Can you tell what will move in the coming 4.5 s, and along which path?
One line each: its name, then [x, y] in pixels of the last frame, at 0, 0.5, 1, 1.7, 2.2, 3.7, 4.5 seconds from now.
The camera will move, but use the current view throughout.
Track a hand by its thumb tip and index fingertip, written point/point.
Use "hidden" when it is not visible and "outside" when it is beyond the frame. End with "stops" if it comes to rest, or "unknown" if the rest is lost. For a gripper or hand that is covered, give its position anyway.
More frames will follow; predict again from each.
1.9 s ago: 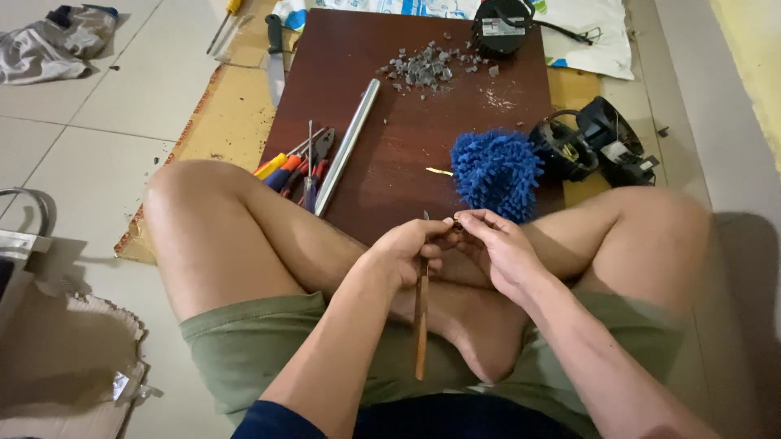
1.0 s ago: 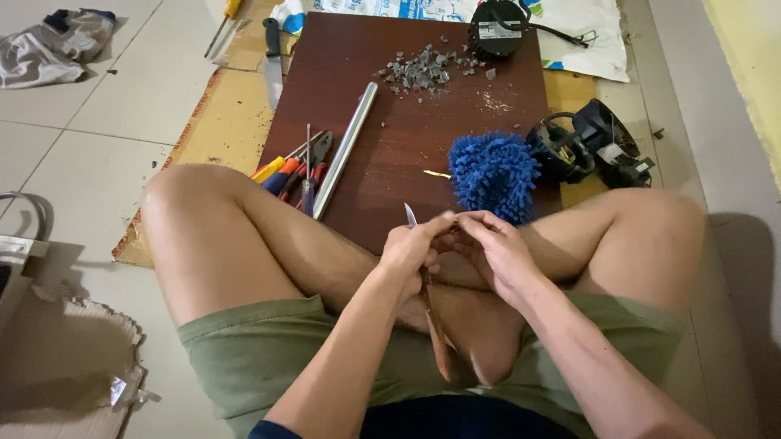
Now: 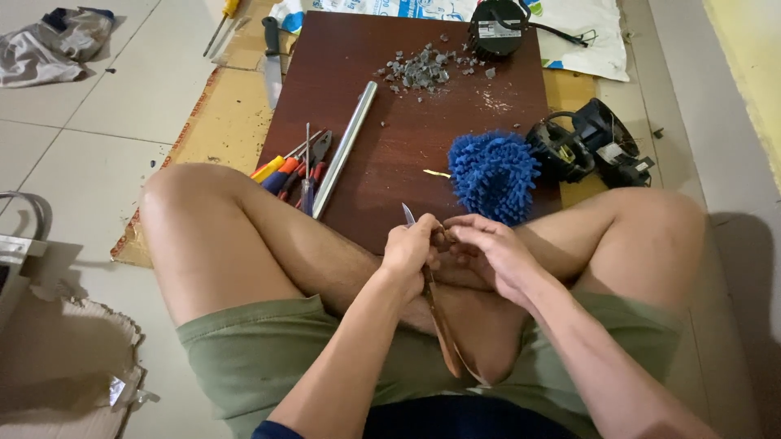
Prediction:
small copper wire coil: [447, 234] [456, 221] [472, 206] [453, 223] [447, 225] stops
short yellow tape scrap: hidden hidden [447, 221] [437, 200] stops
left hand: [438, 228]/[440, 240] [440, 228]/[442, 243] [439, 228]/[442, 240] [446, 218]/[445, 217] [438, 218]/[437, 224] stops
right hand: [453, 234]/[446, 224] [454, 217]/[454, 211] [475, 201]/[476, 194] [453, 213]/[454, 212] [444, 220]/[443, 217] [452, 222]/[444, 221] [442, 238]/[444, 226]

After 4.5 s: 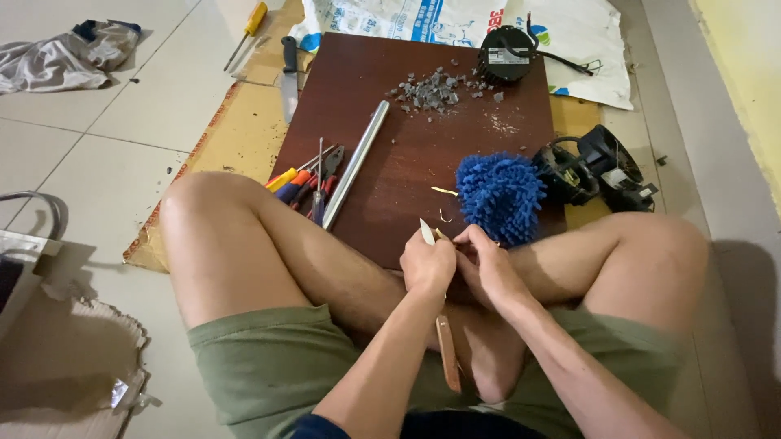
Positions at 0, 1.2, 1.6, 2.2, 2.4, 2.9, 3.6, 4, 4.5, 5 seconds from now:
left hand: [442, 243]/[448, 241] [441, 240]/[438, 242] [437, 231]/[437, 229] [432, 246]/[439, 246] [430, 244]/[436, 242] [437, 231]/[439, 231] [433, 230]/[437, 232] stops
right hand: [449, 254]/[451, 243] [450, 258]/[443, 247] [450, 236]/[455, 229] [443, 250]/[443, 251] [451, 250]/[443, 250] [445, 246]/[445, 252] [459, 240]/[463, 242] [448, 247]/[452, 252] [455, 257]/[450, 264] [451, 243]/[446, 246]

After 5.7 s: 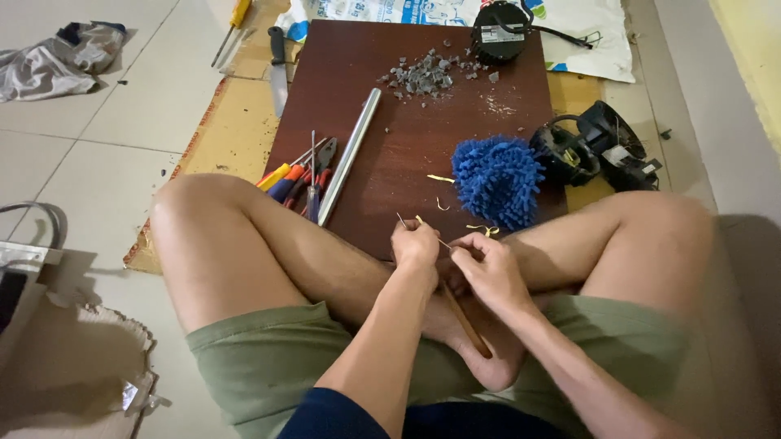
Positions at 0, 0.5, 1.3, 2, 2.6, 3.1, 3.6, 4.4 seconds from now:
small knife with wooden handle: [444, 284] [440, 278] [400, 214] stops
small copper wire coil: [454, 249] [507, 186] [492, 202] [469, 215] [462, 225] [463, 223] [491, 209] [477, 216]
long curled yellow tape strip: [422, 222] [423, 228] [393, 178] [402, 185] stops
left hand: [426, 231]/[428, 230] [431, 242]/[426, 241] [387, 195]/[358, 181] [425, 206]/[427, 207] [429, 221]/[423, 192] [453, 231]/[450, 224] [369, 189]/[361, 194] [398, 194]/[403, 198]
right hand: [454, 253]/[447, 248] [536, 186]/[534, 174] [503, 195]/[495, 205] [472, 205]/[468, 218] [462, 216]/[459, 224] [465, 216]/[462, 227] [496, 197]/[495, 208] [480, 208]/[478, 218]

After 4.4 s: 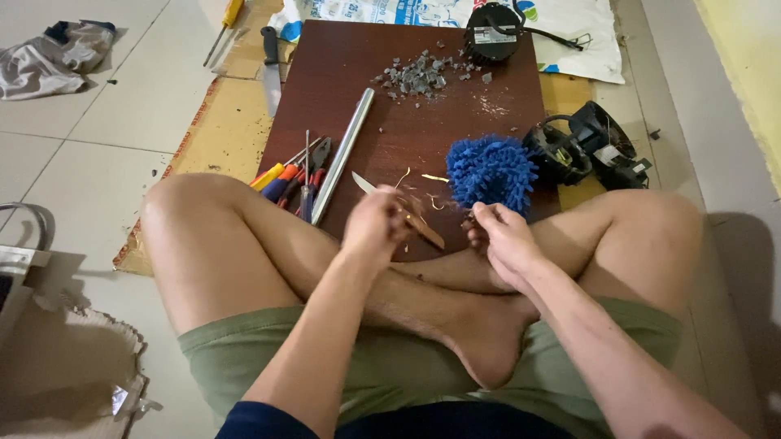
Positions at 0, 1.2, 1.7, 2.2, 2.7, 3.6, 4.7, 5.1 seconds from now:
small copper wire coil: [472, 215] [470, 216] [452, 226] [445, 235] [460, 229] [474, 218] [483, 211] [464, 230]
left hand: [393, 192]/[399, 196] [371, 174]/[368, 190] [447, 218]/[448, 219] [432, 199]/[438, 208] [422, 196]/[429, 202] [432, 200]/[434, 208] [336, 184]/[344, 193] [465, 232]/[458, 227]
right hand: [475, 206]/[473, 216] [473, 205]/[474, 217] [458, 219]/[454, 228] [445, 231]/[442, 214] [459, 220]/[461, 215] [489, 200]/[474, 210] [485, 199]/[486, 210] [463, 222]/[463, 221]

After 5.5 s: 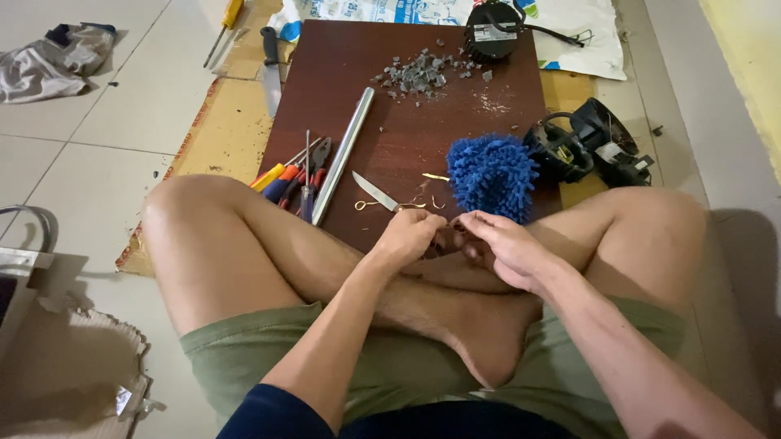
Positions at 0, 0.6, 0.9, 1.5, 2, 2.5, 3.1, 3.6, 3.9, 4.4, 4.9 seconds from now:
left hand: [445, 226]/[445, 237] [454, 227]/[450, 217] [452, 236]/[452, 228] [444, 218]/[449, 233] [461, 234]/[456, 220] [462, 228]/[451, 226] [445, 221]/[444, 226] [462, 236]/[450, 230] [453, 233]/[450, 228] [453, 229]/[451, 224] [443, 224]/[443, 229]
right hand: [461, 220]/[458, 227] [461, 219]/[454, 222] [456, 215]/[455, 233] [469, 195]/[466, 221] [452, 200]/[457, 223] [452, 201]/[460, 222] [442, 202]/[453, 226] [439, 204]/[451, 228] [440, 213]/[445, 229] [450, 216]/[449, 221] [455, 225]/[447, 224]

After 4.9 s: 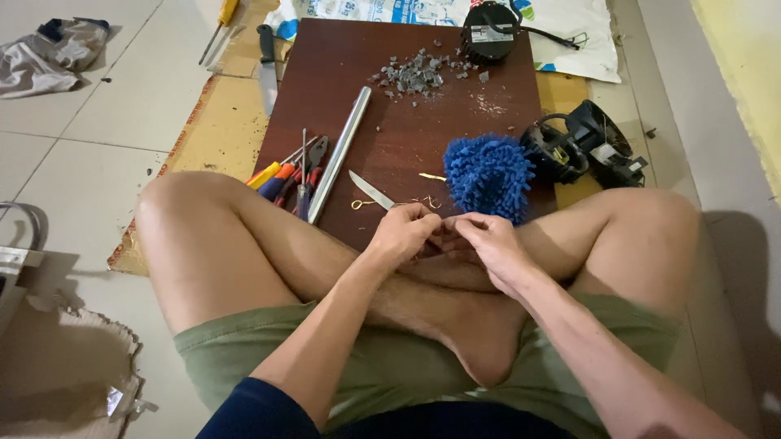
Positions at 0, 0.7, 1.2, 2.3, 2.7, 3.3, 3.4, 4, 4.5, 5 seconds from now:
small copper wire coil: [447, 224] [458, 215] [450, 221] [463, 214] [481, 211] [486, 199] [485, 196] [454, 222] [454, 211] [452, 221]
left hand: [440, 224]/[439, 229] [458, 212]/[432, 187] [444, 222]/[445, 219] [376, 183]/[380, 198] [423, 196]/[417, 200] [372, 181]/[371, 197] [351, 177]/[351, 196] [464, 256]/[448, 261] [413, 201]/[423, 201] [453, 222]/[442, 231]
right hand: [452, 224]/[444, 223] [466, 218]/[457, 212] [453, 217]/[449, 219] [464, 214]/[464, 205] [486, 214]/[478, 201] [487, 190]/[490, 188] [488, 191]/[494, 188] [455, 230]/[449, 213] [455, 218]/[453, 212] [453, 228]/[438, 224]

